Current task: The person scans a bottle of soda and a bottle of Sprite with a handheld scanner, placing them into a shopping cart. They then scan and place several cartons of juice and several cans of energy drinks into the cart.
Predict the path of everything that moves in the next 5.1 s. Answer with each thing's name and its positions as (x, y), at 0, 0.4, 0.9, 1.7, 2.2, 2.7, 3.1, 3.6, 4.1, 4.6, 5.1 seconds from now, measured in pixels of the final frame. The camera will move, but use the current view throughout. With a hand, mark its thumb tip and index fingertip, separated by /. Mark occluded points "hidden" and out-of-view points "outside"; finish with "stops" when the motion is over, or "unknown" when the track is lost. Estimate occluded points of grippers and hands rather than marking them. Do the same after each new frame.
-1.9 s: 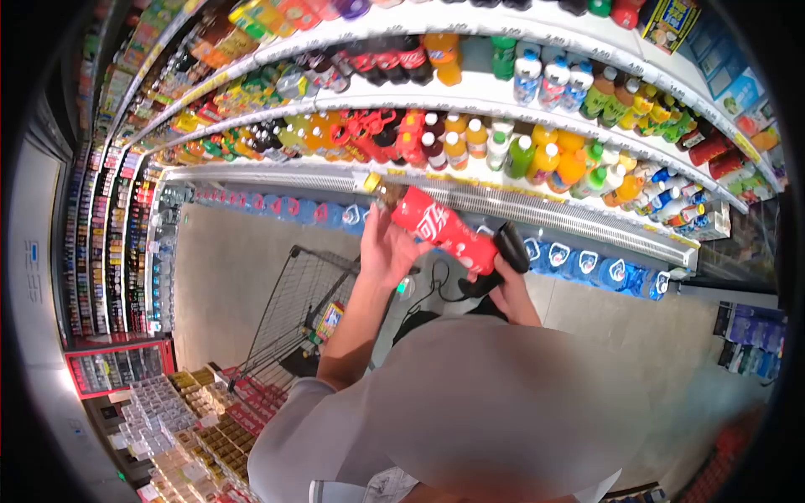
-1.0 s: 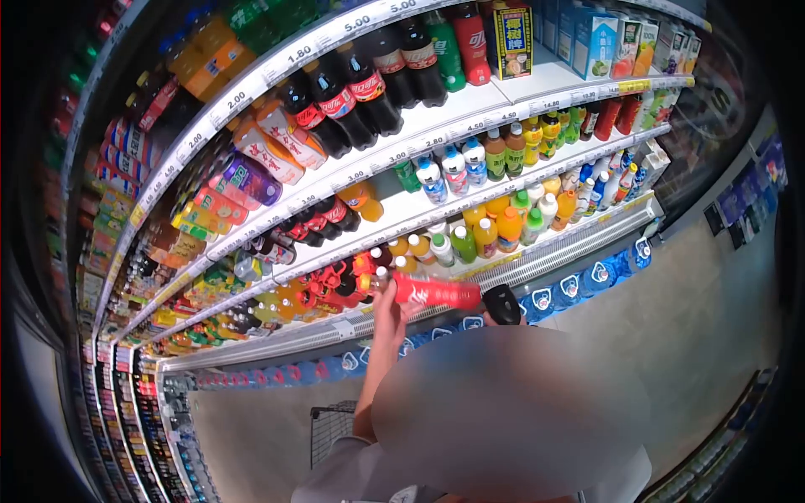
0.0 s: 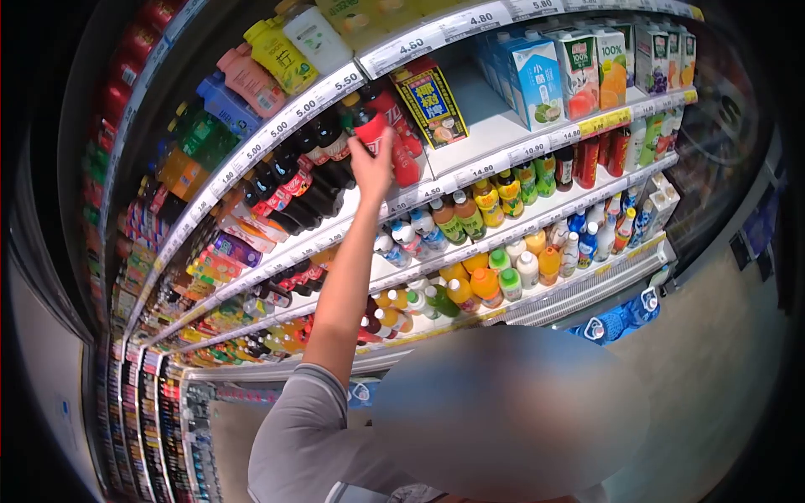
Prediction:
dark cola bottle with yellow cap: hidden hidden hidden outside outside outside outside outside outside outside (283, 500)
black handheld barcode scanner: (489, 348) (516, 350) (493, 357) (376, 440) (353, 497) (349, 490) (383, 477) (404, 469) (412, 469) (380, 482) (346, 485)
black wire shopping cart: (305, 454) (305, 454) (305, 454) (305, 454) outside outside stops
left hand: (391, 131)/(376, 138) (422, 160)/(394, 163) (413, 201)/(378, 184) outside outside outside (370, 502)/outside outside outside/(309, 496) (289, 496)/(302, 489) (288, 477)/(304, 477)
right hand: (481, 355)/(485, 350) (498, 359)/(499, 349) (477, 369)/(478, 360) (379, 453)/(377, 447) outside/(360, 499) (356, 502)/(355, 494) (392, 491)/(390, 480) (412, 484)/(406, 477) (418, 483)/(414, 474) (390, 493)/(383, 484) (354, 486)/(344, 482)

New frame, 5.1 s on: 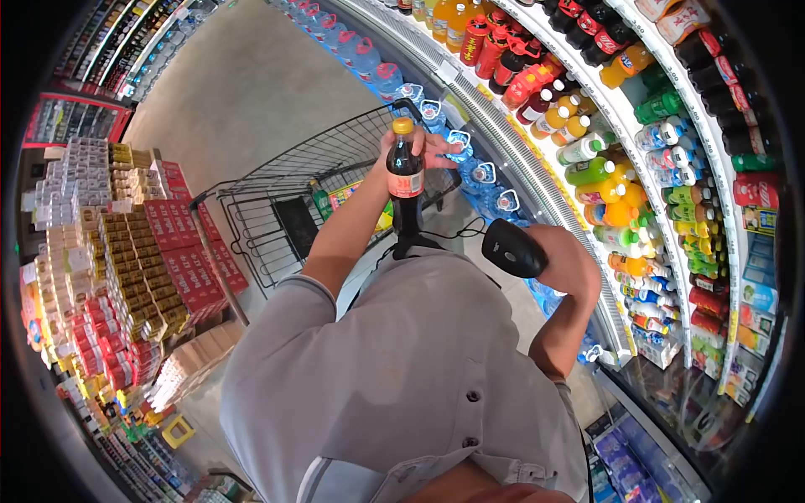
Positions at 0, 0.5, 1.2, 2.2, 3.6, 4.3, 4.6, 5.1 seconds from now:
dark cola bottle with yellow cap: (405, 184) (426, 203) (438, 177) (647, 230) (749, 132) (749, 124) (740, 120) (740, 120)
black handheld barcode scanner: (513, 249) (545, 248) (511, 230) (626, 272) (628, 327) (630, 325) (632, 321) (616, 294)
left hand: (383, 131)/(408, 155) (418, 136)/(443, 162) (411, 122)/(423, 126) (648, 220)/(639, 164) unknown
right hand: (530, 267)/(518, 245) (539, 266)/(540, 250) (482, 231)/(495, 204) (616, 271)/(615, 245) (622, 322)/(629, 312) (627, 319)/(634, 309) (629, 315)/(635, 306) (609, 291)/(611, 279)

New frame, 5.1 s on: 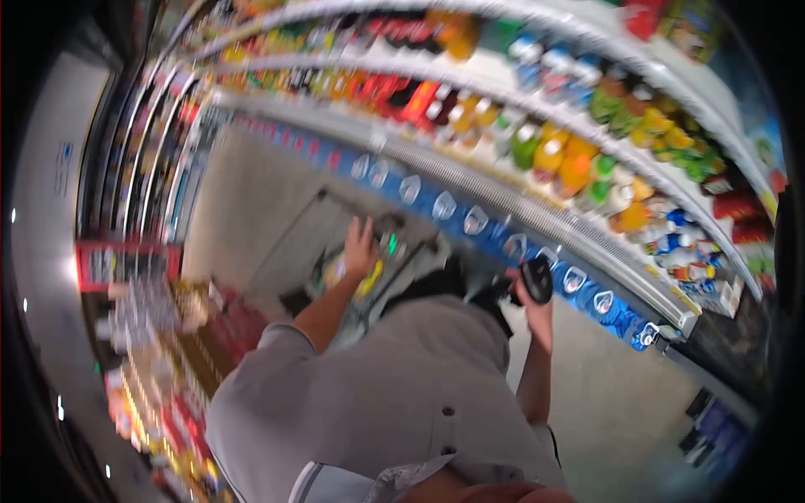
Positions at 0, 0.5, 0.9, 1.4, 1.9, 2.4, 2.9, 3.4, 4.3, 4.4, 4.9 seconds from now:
green Sprite bottle: (325, 287) (325, 287) (325, 287) (325, 287) (323, 287) (319, 286) (314, 293) (268, 282) (278, 272) (304, 274) (369, 297)
black handheld barcode scanner: (536, 279) (415, 254) (345, 280) (349, 298) (349, 286) (345, 290) (322, 283) (291, 285) (298, 278) (308, 274) (418, 283)
black wire shopping cart: (327, 258) (327, 258) (311, 288) (304, 289) stops
left hand: (375, 242)/(369, 218) (306, 321)/(297, 317) (323, 307)/(323, 307) (335, 295)/(332, 300) (337, 292)/(328, 304) (332, 294)/(324, 301) (313, 290)/(323, 297) (271, 304)/(281, 295) (275, 307)/(283, 294) (296, 311)/(303, 295) (350, 324)/(359, 300)
right hand: (517, 281)/(521, 265) (403, 267)/(404, 255) (339, 292)/(343, 280) (344, 304)/(356, 304) (343, 293)/(358, 295) (339, 297)/(352, 295) (317, 292)/(326, 284) (289, 301)/(294, 291) (294, 291)/(295, 272) (298, 285)/(305, 261) (394, 286)/(408, 271)

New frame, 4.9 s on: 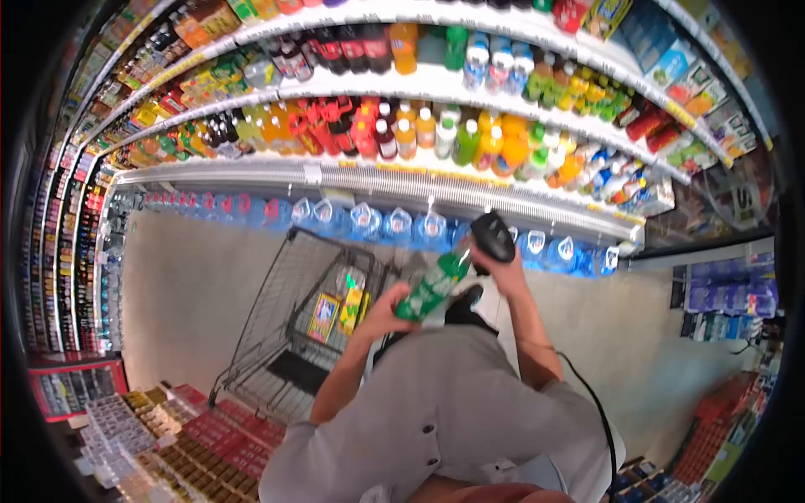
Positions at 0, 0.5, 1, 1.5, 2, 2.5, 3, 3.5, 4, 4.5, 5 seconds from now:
green Sprite bottle: (434, 284) (533, 245) (520, 120) outside outside outside outside stops
yellow, black and blue coconut milk carton: (323, 317) (323, 317) (323, 317) (323, 317) (323, 317) (323, 317) (323, 317) (323, 317) (323, 317) (325, 317) (306, 317)
black handheld barcode scanner: (493, 236) (577, 215) (585, 217) (583, 249) (583, 266) (578, 264) (569, 260) (507, 232) (443, 284) (433, 316) (427, 315)
left hand: (417, 326)/(416, 297) (513, 252)/(512, 239) (519, 149)/(522, 126) (563, 6)/outside (569, 17)/(548, 7) (563, 29)/(544, 26) (409, 207)/(399, 200) (338, 354)/(336, 354) (320, 344)/(311, 335) (328, 313)/(324, 300) (303, 314)/(292, 316)
right hand: (472, 250)/(476, 233) (559, 217)/(561, 209) (569, 219)/(572, 215) (566, 248)/(570, 242) (567, 262)/(567, 258) (562, 263)/(562, 259) (555, 263)/(553, 261) (492, 246)/(489, 235) (426, 297)/(426, 285) (419, 324)/(429, 317) (408, 325)/(419, 314)

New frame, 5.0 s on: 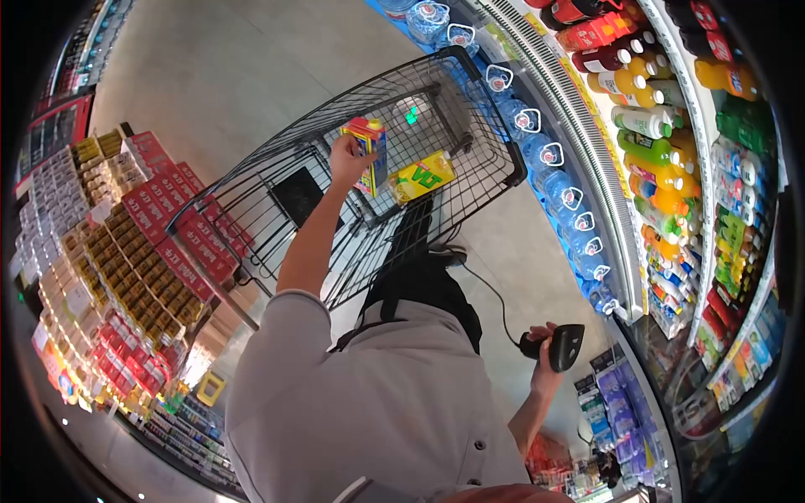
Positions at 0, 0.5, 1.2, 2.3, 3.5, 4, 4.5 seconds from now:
yellow, black and blue coconut milk carton: (366, 155) (403, 233) (529, 350) (678, 304) (706, 351) (707, 355) hidden
black handheld barcode scanner: (565, 347) (531, 377) (545, 427) (655, 383) (688, 366) (687, 368) (681, 373)
left hand: (373, 158)/(356, 152) (383, 241)/(386, 210) (546, 369)/(551, 355) (708, 298)/(702, 292) (725, 368)/(726, 358) (714, 385)/(728, 366) unknown
right hand: (543, 340)/(550, 323) (510, 384)/(515, 378) (530, 432)/(535, 426) (648, 385)/(647, 383) (686, 371)/(691, 356) (684, 369)/(695, 356) (681, 370)/(684, 367)

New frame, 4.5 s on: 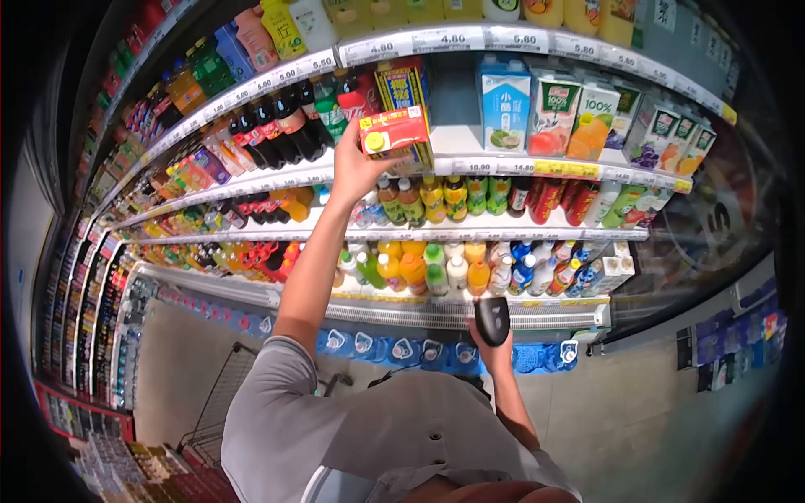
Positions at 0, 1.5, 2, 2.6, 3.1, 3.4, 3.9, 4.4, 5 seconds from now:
yellow, black and blue coconut milk carton: (398, 138) (399, 102) (397, 123) stops
yellow VLT lemon tea carton: (290, 409) (290, 409) (290, 409) (290, 409) (290, 409) (290, 409) (329, 418) (329, 422) (263, 438)
black handheld barcode scanner: (492, 321) (512, 350) (483, 339) (372, 370) (312, 425) (303, 426) (349, 453) (336, 450) (283, 430)
black wire shopping cart: (233, 402) (233, 402) (233, 402) (233, 402) (249, 430) (263, 435) (277, 449) stops
left hand: (408, 155)/(383, 128) (422, 125)/(403, 97) (384, 334)/(373, 314) (272, 437)/(255, 431) (263, 435)/(270, 442) (279, 437)/(281, 438) (328, 431)/(325, 421) (326, 433)/(319, 421) (240, 452)/(251, 436)
right hand: (470, 326)/(474, 317) (494, 351)/(503, 340) (465, 345)/(468, 332) (366, 385)/(369, 378) (309, 436)/(314, 432) (301, 436)/(309, 435) (346, 464)/(351, 456) (333, 462)/(338, 455) (282, 441)/(285, 434)

